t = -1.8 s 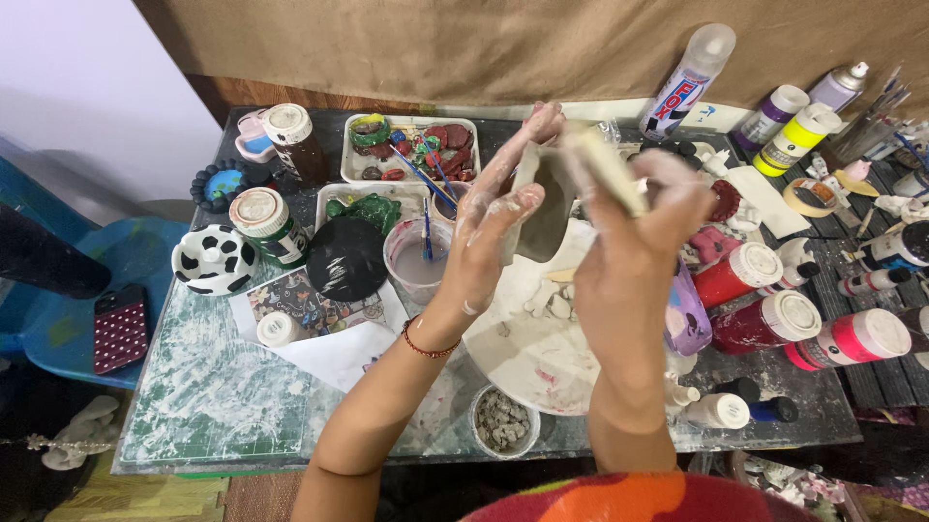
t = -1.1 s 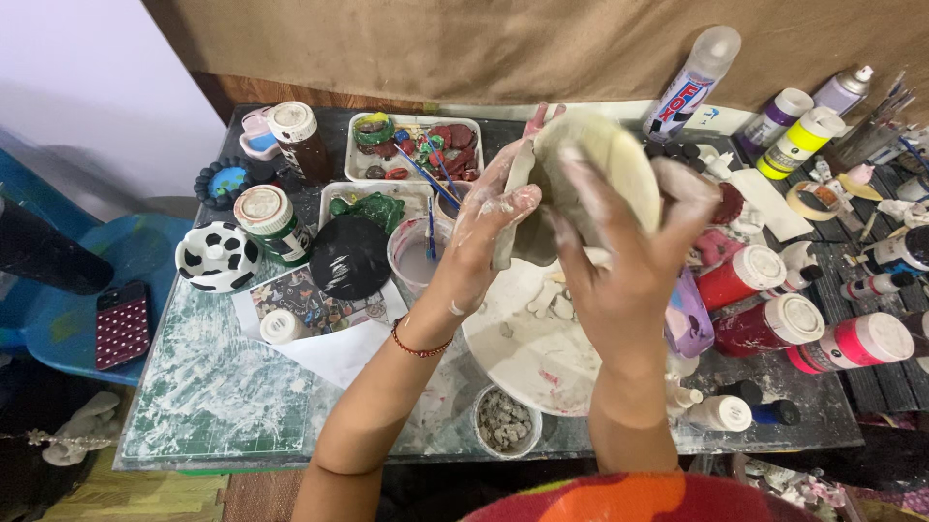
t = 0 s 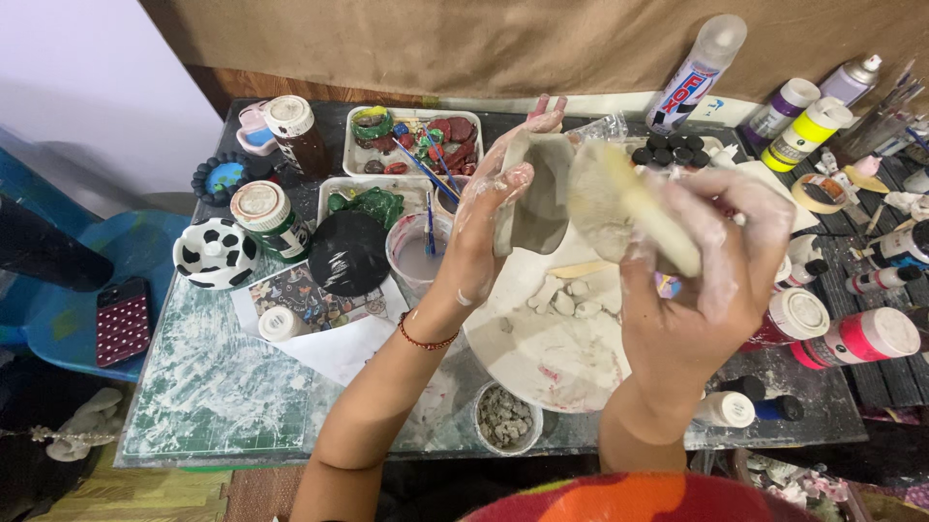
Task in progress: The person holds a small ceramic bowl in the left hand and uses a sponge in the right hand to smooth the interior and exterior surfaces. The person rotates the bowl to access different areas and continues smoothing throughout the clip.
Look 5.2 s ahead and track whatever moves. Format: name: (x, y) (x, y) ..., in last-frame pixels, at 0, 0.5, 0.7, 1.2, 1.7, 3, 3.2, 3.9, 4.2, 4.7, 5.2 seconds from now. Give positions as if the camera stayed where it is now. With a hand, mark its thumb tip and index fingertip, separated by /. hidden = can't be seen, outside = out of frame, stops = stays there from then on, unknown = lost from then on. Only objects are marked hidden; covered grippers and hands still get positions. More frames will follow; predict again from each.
small grey clay bowl: (533, 194) (511, 185) (509, 183) (510, 190) (472, 195) (382, 189) (379, 197) (439, 188) (484, 192) (425, 206) (385, 166)
round yellow sponge: (627, 207) (561, 191) (557, 199) (573, 201) (529, 234) (452, 231) (462, 236) (580, 180) (638, 163) (506, 211) (503, 262)
left hand: (522, 176)/(555, 123) (498, 182)/(513, 103) (492, 185)/(501, 100) (493, 184)/(525, 106) (462, 218)/(440, 103) (319, 211)/(327, 120) (343, 240)/(309, 128) (394, 215)/(395, 120) (477, 222)/(433, 106) (334, 195)/(415, 123) (311, 143)/(374, 76)
right hand: (627, 222)/(680, 176) (547, 249)/(531, 180) (537, 265)/(519, 198) (564, 243)/(558, 183) (527, 301)/(505, 221) (492, 286)/(454, 214) (513, 291)/(468, 221) (628, 222)/(610, 148) (681, 212)/(673, 132) (537, 268)/(518, 184) (548, 294)/(487, 244)

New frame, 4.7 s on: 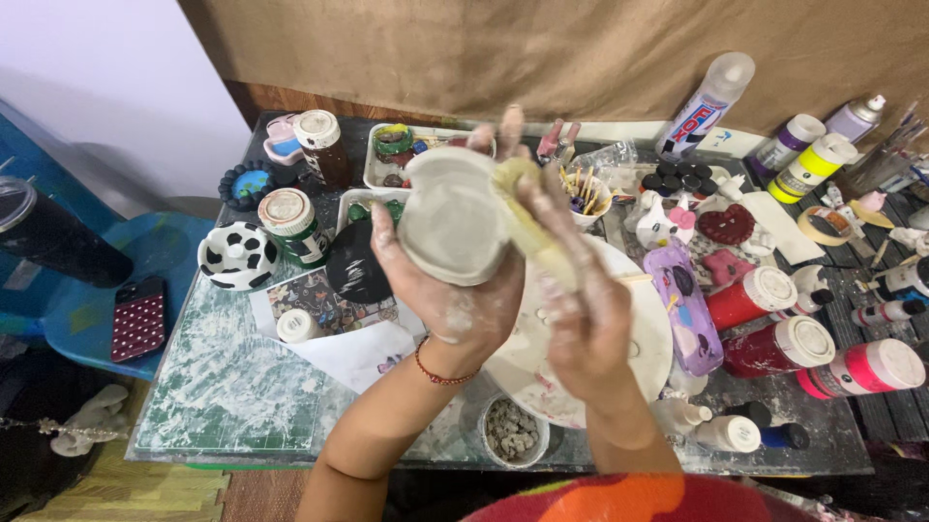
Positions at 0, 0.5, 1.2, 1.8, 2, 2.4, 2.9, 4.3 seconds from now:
small grey clay bowl: (454, 216) (419, 178) (491, 207) (496, 216) (489, 212) (504, 211) (507, 209) (607, 257)
round yellow sponge: (533, 223) (529, 270) (531, 236) (512, 282) (535, 284) (517, 266) (513, 280) (705, 243)
left hand: (370, 202)/(451, 140) (352, 153)/(415, 96) (396, 186)/(471, 95) (424, 204)/(471, 127) (417, 195)/(469, 124) (434, 207)/(494, 140) (443, 181)/(491, 118) (640, 345)/(561, 136)
right hand: (561, 277)/(544, 199) (571, 301)/(513, 253) (527, 304)/(530, 229) (520, 329)/(496, 281) (540, 332)/(520, 279) (526, 325)/(508, 268) (525, 318)/(490, 285) (662, 329)/(683, 238)

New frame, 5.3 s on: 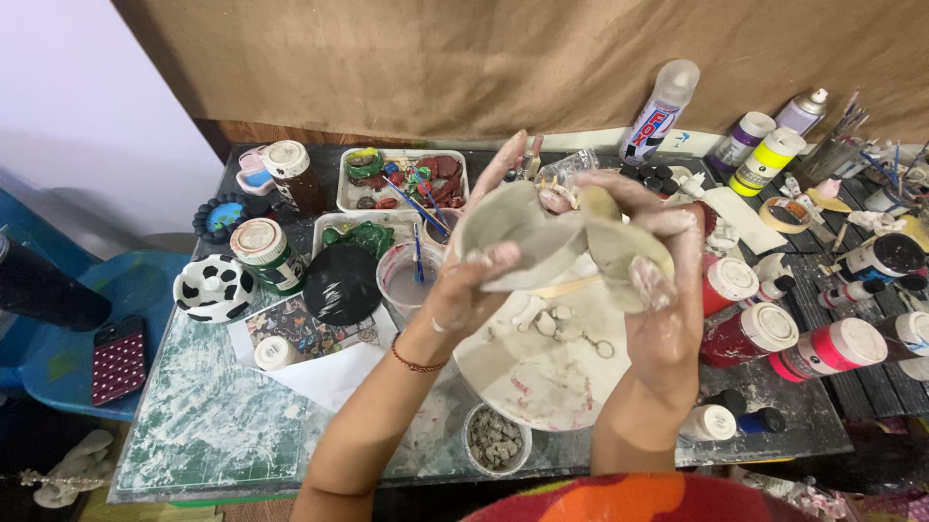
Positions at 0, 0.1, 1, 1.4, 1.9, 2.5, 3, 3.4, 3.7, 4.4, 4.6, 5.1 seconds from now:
small grey clay bowl: (520, 236) (525, 236) (508, 226) (493, 229) (490, 228) (477, 215) (488, 237) (486, 238) (467, 221) (479, 233) stops
round yellow sponge: (626, 249) (626, 251) (601, 239) (587, 267) (587, 250) (518, 302) (598, 241) (575, 243) (521, 277) (562, 266) (562, 257) (594, 223)
left hand: (506, 263)/(519, 143) (493, 237)/(523, 140) (468, 224)/(488, 114) (439, 227)/(469, 119) (440, 224)/(479, 114) (418, 214)/(454, 122) (425, 226)/(491, 129) (426, 232)/(470, 129) (404, 218)/(432, 119) (421, 230)/(473, 136) (424, 226)/(464, 129) (418, 224)/(466, 123)
right hand: (658, 269)/(636, 235) (642, 245)/(628, 200) (585, 221)/(591, 212) (554, 262)/(565, 239) (570, 239)/(581, 226) (486, 306)/(510, 276) (617, 240)/(602, 207) (566, 261)/(567, 222) (479, 302)/(494, 268) (580, 279)/(559, 242) (560, 277)/(554, 223) (581, 230)/(588, 182)

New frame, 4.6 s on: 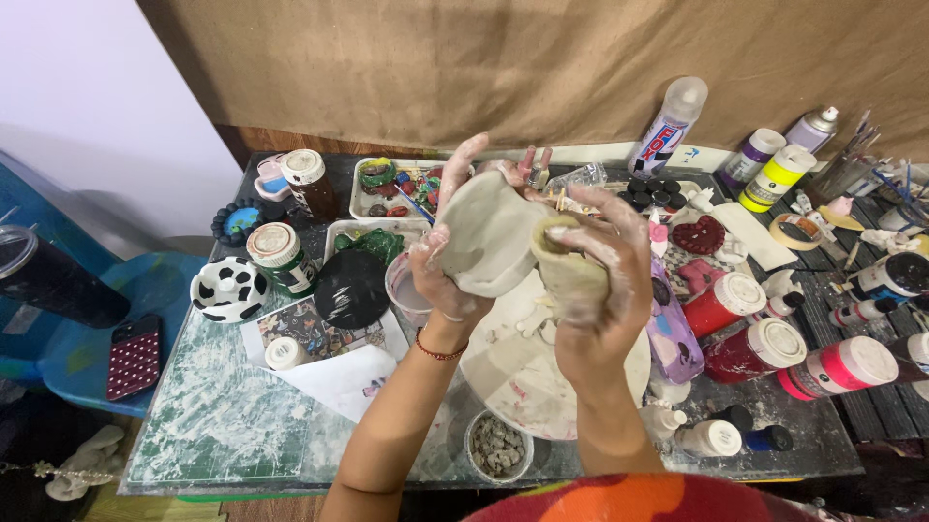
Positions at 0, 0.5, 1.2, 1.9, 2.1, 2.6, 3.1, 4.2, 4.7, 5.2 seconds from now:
small grey clay bowl: (492, 235) (491, 234) (472, 237) (472, 229) (478, 240) (492, 226) (502, 234) (545, 225) (543, 221) (536, 213)
round yellow sponge: (572, 265) (603, 234) (564, 245) (554, 259) (571, 232) (496, 302) (587, 280) (627, 285) (627, 278) (650, 291)
left hand: (438, 232)/(478, 140) (433, 231)/(480, 134) (419, 234)/(445, 138) (411, 223)/(458, 134) (418, 232)/(476, 135) (459, 216)/(467, 140) (499, 241)/(463, 144) (578, 288)/(497, 147) (577, 274)/(459, 146) (572, 271)/(454, 144)
right hand: (569, 284)/(565, 232) (591, 240)/(599, 193) (568, 259)/(556, 228) (552, 264)/(543, 239) (564, 232)/(560, 205) (472, 320)/(486, 293) (574, 276)/(600, 253) (606, 296)/(649, 271) (606, 265)/(643, 264) (628, 293)/(658, 282)

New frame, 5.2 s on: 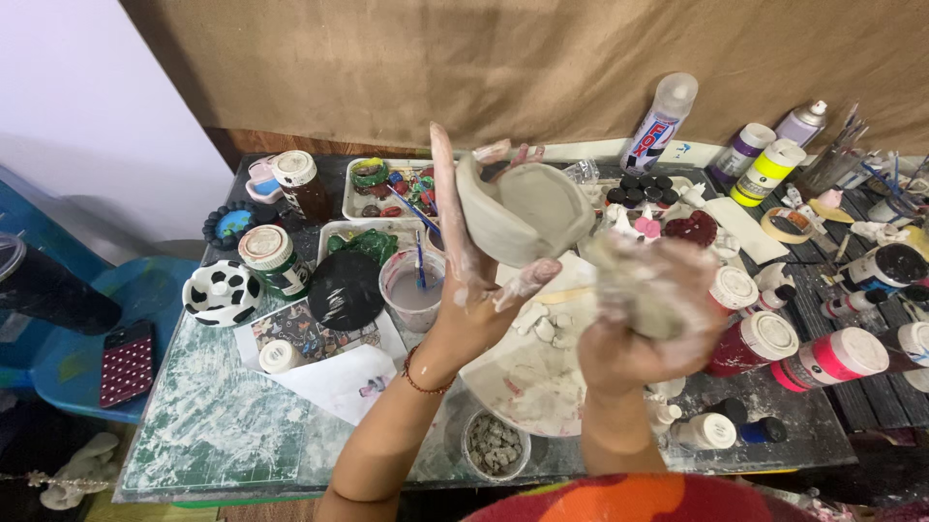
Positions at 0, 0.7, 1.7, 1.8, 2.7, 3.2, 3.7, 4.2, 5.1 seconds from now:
small grey clay bowl: (524, 210) (526, 221) (467, 224) (457, 223) (452, 224) (468, 244) (444, 254) (435, 237) (464, 267)
round yellow sponge: (639, 286) (630, 292) (619, 239) (601, 243) (451, 313) (563, 257) (520, 283) (463, 322) (562, 301)
left hand: (561, 267)/(440, 142) (489, 267)/(436, 143) (377, 216)/(460, 161) (383, 201)/(459, 154) (392, 212)/(468, 175) (393, 219)/(481, 177) (371, 243)/(448, 188) (367, 222)/(438, 169) (402, 221)/(489, 201)
right hand: (617, 288)/(647, 276) (612, 290)/(646, 280) (607, 225)/(629, 213) (584, 231)/(602, 221) (441, 331)/(442, 301) (546, 251)/(558, 231) (494, 293)/(514, 272) (441, 329)/(455, 314) (564, 321)/(561, 288)

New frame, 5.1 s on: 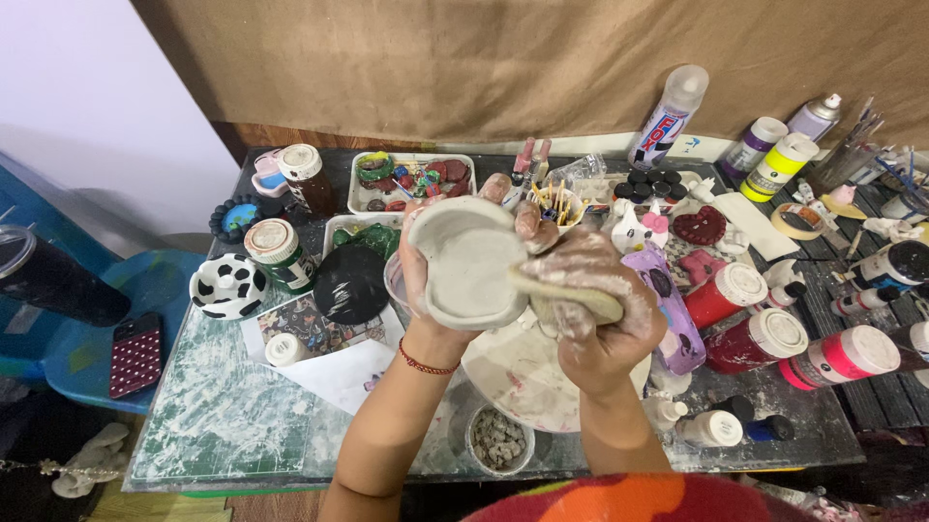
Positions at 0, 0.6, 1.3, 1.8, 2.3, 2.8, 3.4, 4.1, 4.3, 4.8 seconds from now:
small grey clay bowl: (469, 262) (458, 262) (445, 251) (465, 259) (453, 252) (461, 253) (505, 263) (497, 270) (507, 281) (506, 279)
round yellow sponge: (568, 297) (557, 263) (544, 294) (571, 252) (560, 302) (564, 301) (581, 243) (586, 255) (599, 273) (594, 269)
left hand: (406, 216)/(495, 196) (393, 217)/(439, 204) (375, 201)/(443, 178) (393, 197)/(499, 181) (379, 208)/(429, 202) (389, 208)/(475, 189) (439, 210)/(512, 170) (453, 205)/(512, 160) (469, 215)/(526, 165) (469, 212)/(526, 167)
right hand: (569, 317)/(567, 284) (539, 274)/(547, 252) (522, 296)/(523, 286) (551, 246)/(563, 229) (540, 299)/(530, 287) (556, 318)/(544, 299) (557, 249)/(568, 219) (555, 262)/(558, 237) (577, 276)/(570, 266) (571, 270)/(570, 257)

